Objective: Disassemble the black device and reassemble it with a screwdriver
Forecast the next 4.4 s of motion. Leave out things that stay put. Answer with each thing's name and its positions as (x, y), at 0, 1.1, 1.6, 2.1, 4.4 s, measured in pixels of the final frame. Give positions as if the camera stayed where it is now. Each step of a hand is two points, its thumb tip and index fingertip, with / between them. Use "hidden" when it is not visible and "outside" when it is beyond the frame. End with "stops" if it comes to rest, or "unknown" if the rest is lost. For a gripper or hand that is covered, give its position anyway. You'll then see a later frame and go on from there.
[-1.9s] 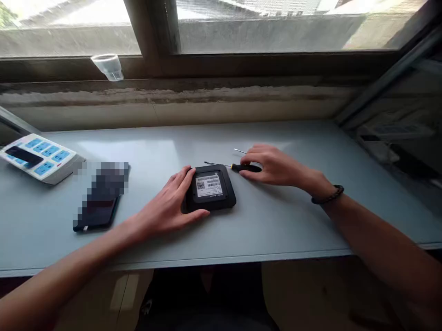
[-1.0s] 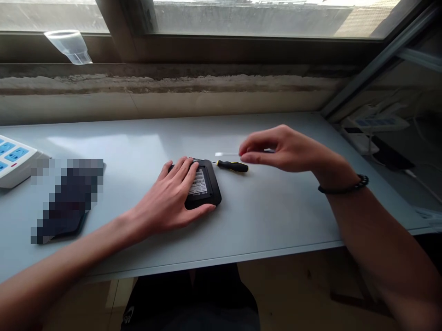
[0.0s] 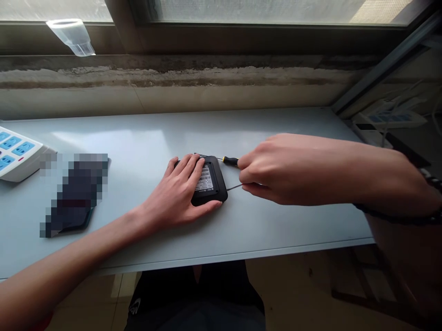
clear-handled screwdriver with red collar: (243, 185) (244, 179) (256, 181) (259, 183) (247, 185)
right hand: (252, 180)/(277, 185) (249, 181)/(268, 184) (248, 190)/(252, 193) (249, 188)/(250, 194) (249, 178)/(269, 187)

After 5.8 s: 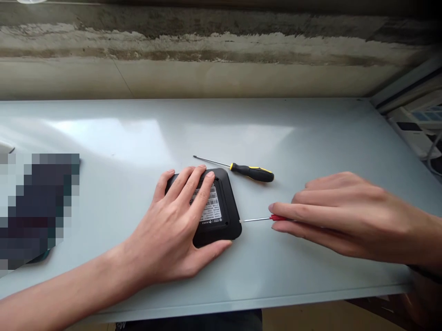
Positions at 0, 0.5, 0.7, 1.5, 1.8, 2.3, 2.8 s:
clear-handled screwdriver with red collar: (278, 218) (310, 227) (290, 237) (312, 240) (317, 245) (308, 249) hidden
right hand: (282, 224)/(283, 222) (286, 236)/(301, 229) (269, 244)/(282, 238) (287, 235)/(309, 242) (282, 240)/(310, 245) (274, 248)/(298, 247) unknown

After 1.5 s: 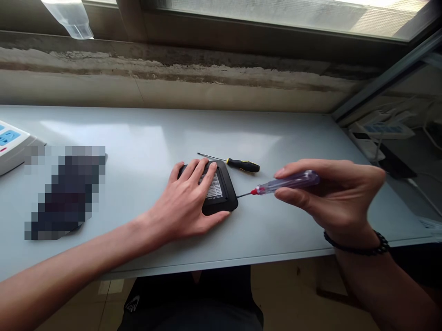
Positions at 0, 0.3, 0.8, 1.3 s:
clear-handled screwdriver with red collar: (278, 185) (280, 188) (275, 190) (320, 155)
right hand: (266, 190)/(274, 182) (263, 194)/(275, 184) (258, 196)/(270, 189) (318, 140)/(319, 149)

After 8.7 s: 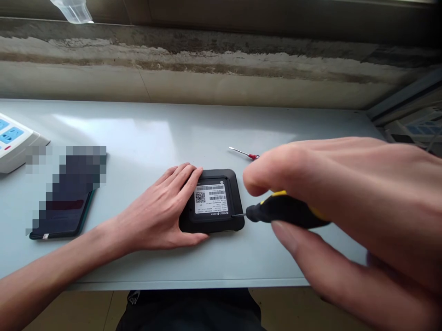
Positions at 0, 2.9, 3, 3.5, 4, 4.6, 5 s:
black and yellow screwdriver: hidden (258, 230) (268, 223) (286, 200) (290, 177) (268, 151) (271, 149)
small screw: hidden hidden hidden (236, 225) (227, 207) (202, 179) hidden
left hand: (204, 230)/(207, 186) (212, 231)/(210, 177) (211, 232)/(208, 173) (210, 233)/(206, 171) (210, 241)/(207, 169) (191, 179)/(201, 183) (178, 166)/(187, 163)

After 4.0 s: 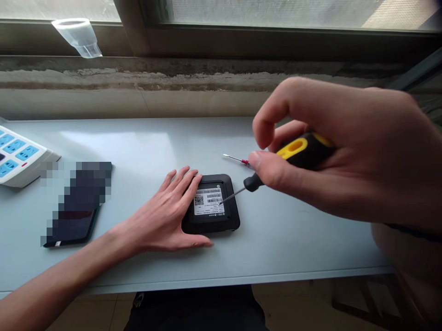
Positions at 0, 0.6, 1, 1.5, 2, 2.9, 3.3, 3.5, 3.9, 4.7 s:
black and yellow screwdriver: (266, 175) (250, 156) (255, 154) (243, 163) (233, 158) (230, 160) (233, 164) (239, 154) (235, 152) (234, 157)
small screw: (221, 203) (201, 182) hidden hidden hidden (180, 173) stops
left hand: (211, 241)/(205, 174) (191, 183)/(200, 187) (179, 173)/(187, 170) (177, 173)/(188, 166) (183, 179)/(189, 164) (205, 234)/(200, 178) stops
right hand: (254, 152)/(263, 145) (245, 136)/(262, 130) (253, 145)/(263, 134) (243, 151)/(245, 145) (232, 148)/(234, 145) (225, 158)/(243, 163) (234, 168)/(240, 167) (225, 159)/(239, 154) (228, 147)/(235, 144) (233, 153)/(239, 152)

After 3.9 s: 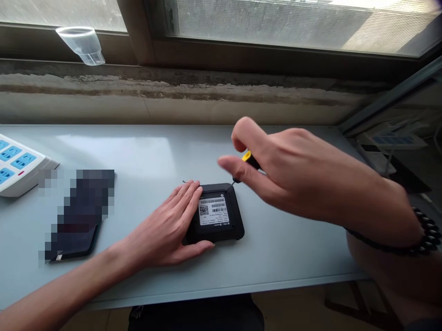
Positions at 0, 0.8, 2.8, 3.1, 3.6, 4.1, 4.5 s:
right hand: (237, 163)/(243, 160) (242, 170)/(248, 168) (231, 156)/(247, 154) (234, 163)/(241, 158) (236, 170)/(241, 162) (242, 162)/(246, 163) (235, 166)/(239, 159)

